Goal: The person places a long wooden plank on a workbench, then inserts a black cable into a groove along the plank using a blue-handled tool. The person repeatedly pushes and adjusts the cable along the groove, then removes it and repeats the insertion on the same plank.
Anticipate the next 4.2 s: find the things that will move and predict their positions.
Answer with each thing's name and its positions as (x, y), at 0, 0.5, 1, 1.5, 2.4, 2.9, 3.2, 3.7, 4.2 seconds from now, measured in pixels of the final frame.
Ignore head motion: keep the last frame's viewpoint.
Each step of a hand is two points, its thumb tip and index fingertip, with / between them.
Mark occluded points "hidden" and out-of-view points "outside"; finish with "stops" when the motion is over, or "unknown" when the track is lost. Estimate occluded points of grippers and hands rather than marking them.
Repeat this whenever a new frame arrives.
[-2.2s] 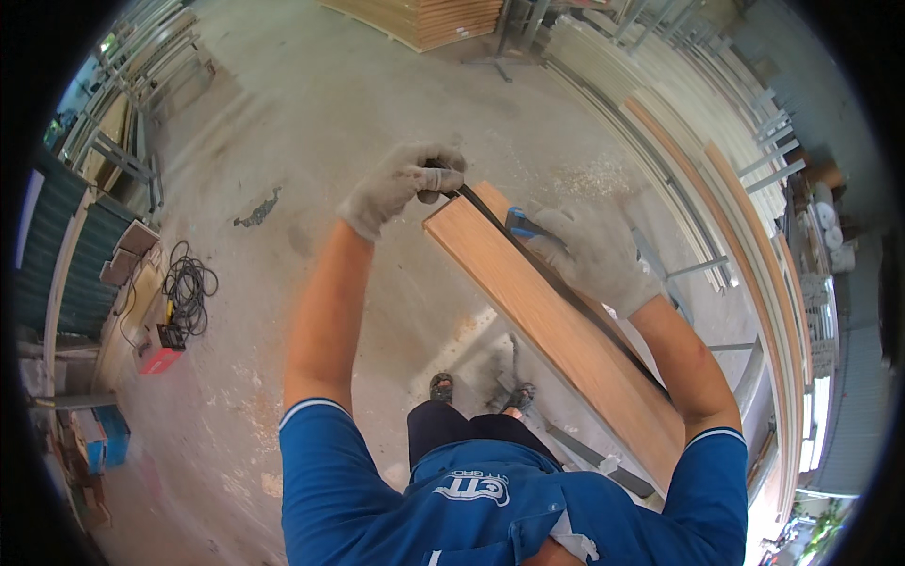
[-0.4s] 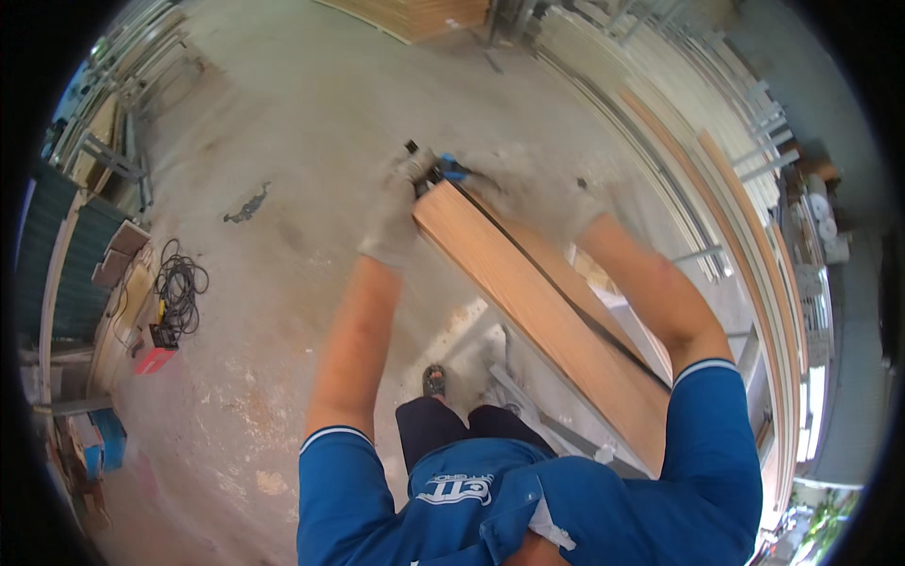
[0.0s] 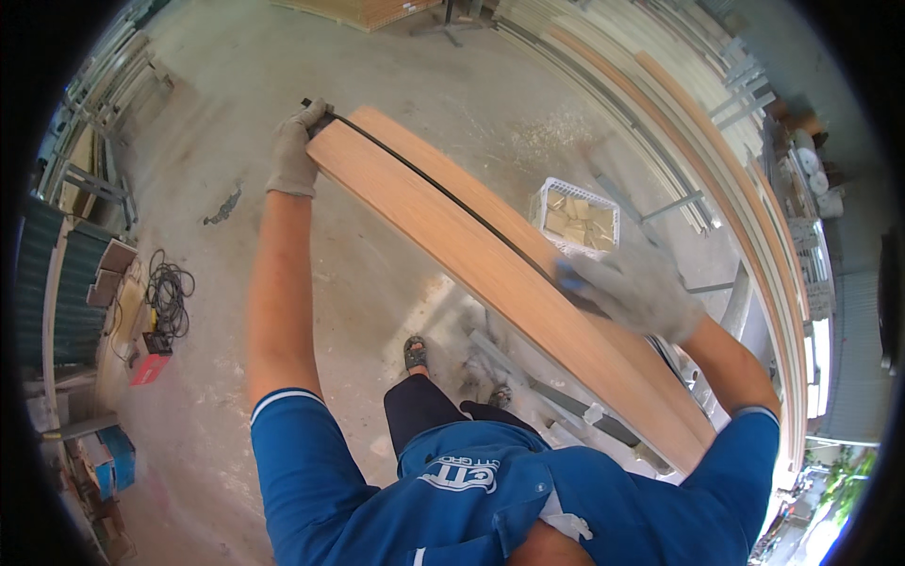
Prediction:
blue-handled utility knife: (575, 277) (753, 402) (772, 390) (508, 187) (671, 375) (701, 370) (706, 374) (650, 351) (712, 433)
long black rubber strip: (474, 216) (580, 279) (619, 306) (563, 275) (589, 316) (648, 379) (653, 385) (645, 369) (650, 379)
left hand: (310, 97)/(321, 105) (663, 367)/(666, 334) (701, 385)/(698, 375) (687, 406)/(685, 398) (690, 409)/(688, 404) (714, 454)/(714, 447) (717, 458)/(717, 450) (720, 458)/(722, 448) (719, 459)/(717, 453)
right hand: (581, 294)/(572, 260) (747, 409)/(762, 392) (759, 397)/(776, 376) (513, 202)/(502, 179) (674, 385)/(672, 365) (700, 382)/(702, 360) (705, 384)/(706, 363) (652, 365)/(647, 344) (711, 440)/(711, 427)

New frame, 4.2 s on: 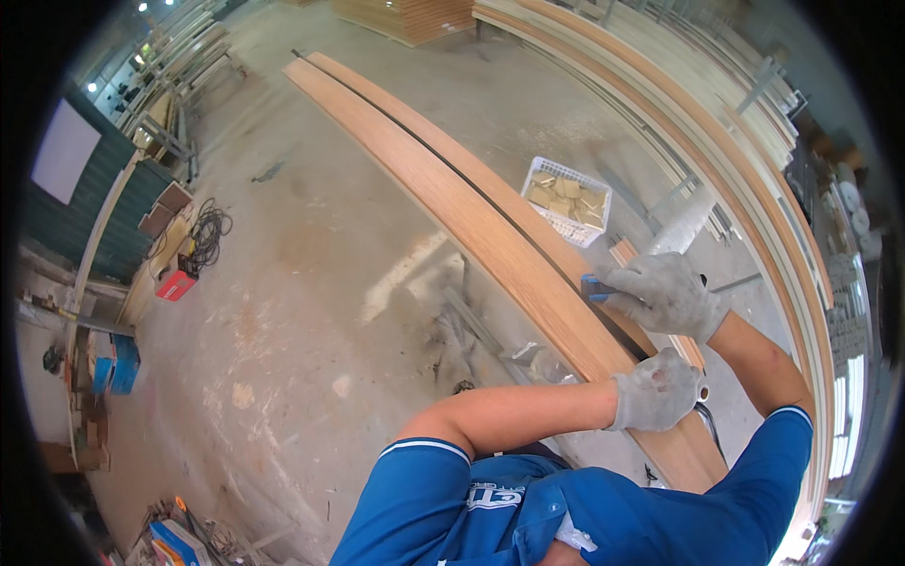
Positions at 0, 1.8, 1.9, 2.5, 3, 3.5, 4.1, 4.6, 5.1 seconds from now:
blue-handled utility knife: (601, 287) (567, 248) (590, 276) (728, 432) (777, 518) (777, 518) (696, 389) (726, 480) (764, 505)
long black rubber strip: (530, 243) (615, 330) (612, 326) (639, 373) (684, 430) (703, 451) (677, 421) (689, 441) (723, 506)
left hand: (670, 403)/(668, 396) (744, 444)/(757, 456) (714, 483)/(718, 465) (725, 481)/(720, 467) (727, 465)/(720, 454) (741, 513)/(741, 508) (747, 515)/(757, 499) (735, 517)/(732, 512) (755, 513)/(750, 505)
right hand: (602, 299)/(596, 276) (572, 262)/(572, 244) (597, 288)/(594, 270) (721, 445)/(723, 420) (764, 535)/(773, 517) (764, 532)/(769, 520) (697, 404)/(694, 373) (726, 488)/(729, 476) (757, 522)/(753, 507)

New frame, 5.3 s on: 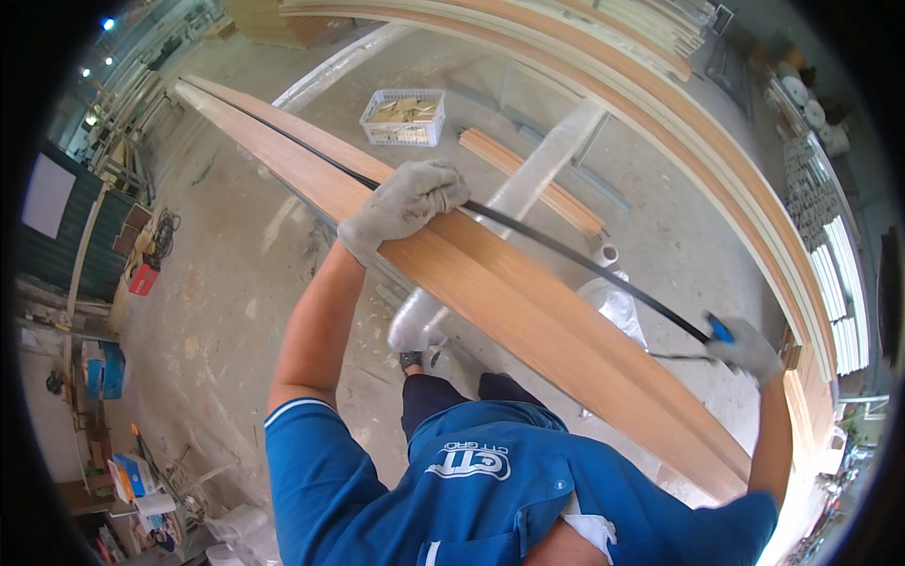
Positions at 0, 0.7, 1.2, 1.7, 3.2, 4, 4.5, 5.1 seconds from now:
blue-handled utility knife: (720, 330) (726, 304) (354, 144) (524, 258) (452, 211) (472, 152) (434, 164) (501, 251)
long black rubber strip: (474, 208) (438, 223) (413, 204) (438, 219) (466, 243) (449, 231) (448, 234) (452, 242)
left hand: (465, 194)/(457, 197) (629, 340)/(610, 333) (643, 336)/(638, 324) (632, 346)/(619, 334) (641, 342)/(625, 338) (647, 336)/(640, 320) (651, 356)/(653, 351) (645, 369)/(650, 358)
right hand: (706, 350)/(711, 349) (708, 326)/(714, 302) (349, 146)/(356, 134) (528, 268)/(528, 251) (455, 223)/(462, 207) (472, 163)/(465, 144) (432, 172)/(428, 153) (509, 264)/(508, 247)

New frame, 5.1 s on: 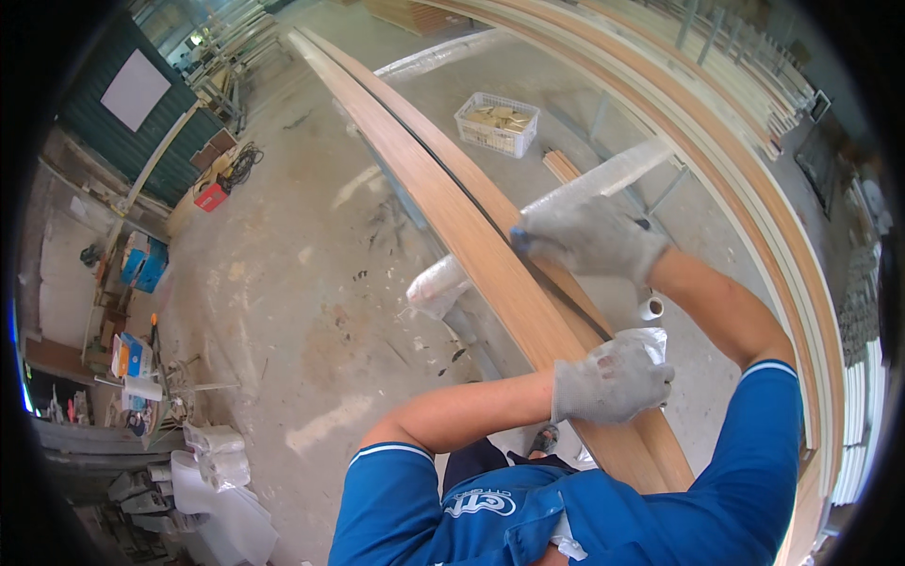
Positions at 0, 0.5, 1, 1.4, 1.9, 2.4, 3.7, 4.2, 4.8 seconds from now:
blue-handled utility knife: (529, 238) (676, 351) (750, 372) (474, 115) (429, 127) (652, 298) (740, 500) (728, 520) (623, 294)
long black rubber strip: (492, 224) (506, 242) (514, 254) (477, 199) (482, 197) (521, 259) (622, 367) (641, 401) (614, 364)
left hand: (639, 402)/(648, 394) (647, 386)/(652, 372) (632, 372)/(634, 363) (647, 390)/(652, 379) (654, 412)/(651, 404) (642, 377)/(646, 367) (700, 484)/(705, 480) (697, 495)/(692, 489) (700, 504)/(695, 493)
right hand: (532, 251)/(536, 237) (665, 346)/(638, 332) (736, 382)/(741, 360) (467, 119)/(475, 108) (426, 128)/(439, 125) (635, 318)/(627, 291) (720, 515)/(728, 501) (723, 515)/(724, 514) (623, 314)/(627, 277)

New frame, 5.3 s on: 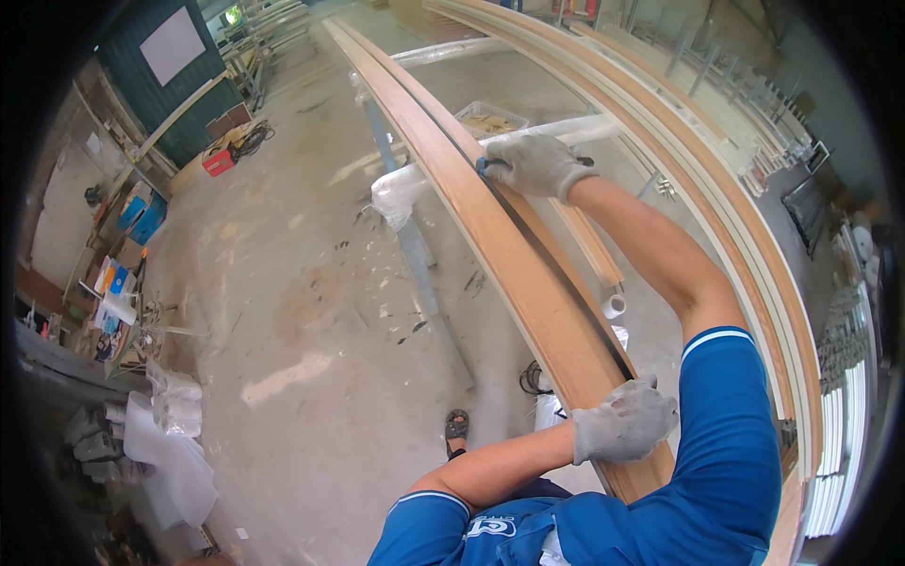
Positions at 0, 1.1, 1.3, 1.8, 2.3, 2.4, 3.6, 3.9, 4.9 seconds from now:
blue-handled utility knife: (492, 164) (668, 444) (671, 479) (738, 541) (711, 558) (714, 562) outside (722, 452) (663, 464)
long black rubber strip: (534, 242) (573, 327) (571, 329) (662, 453) (662, 474) (672, 480) (676, 521) (665, 495) (655, 471)
left hand: (644, 439)/(647, 428) (658, 409)/(651, 402) (647, 399)/(639, 394) (643, 434)/(639, 424) (674, 511)/(678, 498) (678, 519)/(688, 504) outside outside outside
right hand: (490, 169)/(494, 161) (652, 444)/(645, 447) (664, 479)/(666, 473) (744, 535)/(753, 534) outside/(703, 563) outside outside (717, 468)/(717, 445) (657, 472)/(662, 458)

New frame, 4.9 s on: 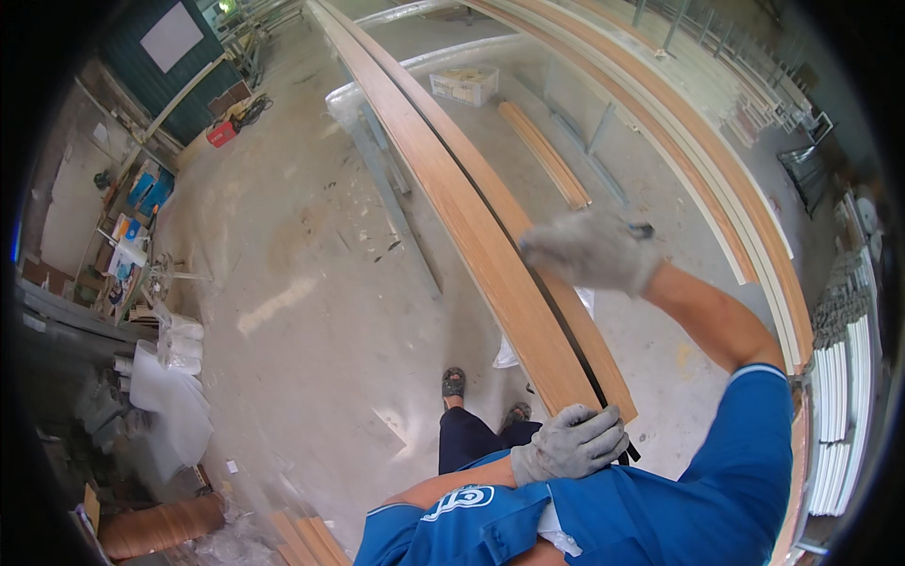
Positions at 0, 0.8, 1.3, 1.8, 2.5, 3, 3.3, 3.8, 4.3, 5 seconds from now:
blue-handled utility knife: (537, 248) (517, 217) (614, 385) (625, 407) (614, 438) (602, 455) (609, 456) (694, 455) (644, 492) (610, 463)
long black rubber strip: (495, 216) (529, 265) (544, 289) (549, 302) (537, 289) (534, 271) (516, 238) (536, 275) (524, 273) (519, 295)
left hand: (601, 442)/(627, 435) (603, 443)/(626, 434) (600, 439)/(620, 428) (591, 433)/(617, 428) (541, 443)/(601, 404) (554, 449)/(596, 413) (568, 460)/(606, 424) (640, 494)/(664, 440) (625, 493)/(632, 478) (572, 451)/(568, 449)
right hand: (528, 253)/(537, 245) (515, 224)/(519, 214) (615, 391)/(620, 376) (619, 418)/(626, 390) (590, 452)/(594, 430) (582, 466)/(592, 437) (585, 461)/(597, 444) (712, 461)/(715, 433) (645, 512)/(652, 480) (613, 479)/(624, 461)

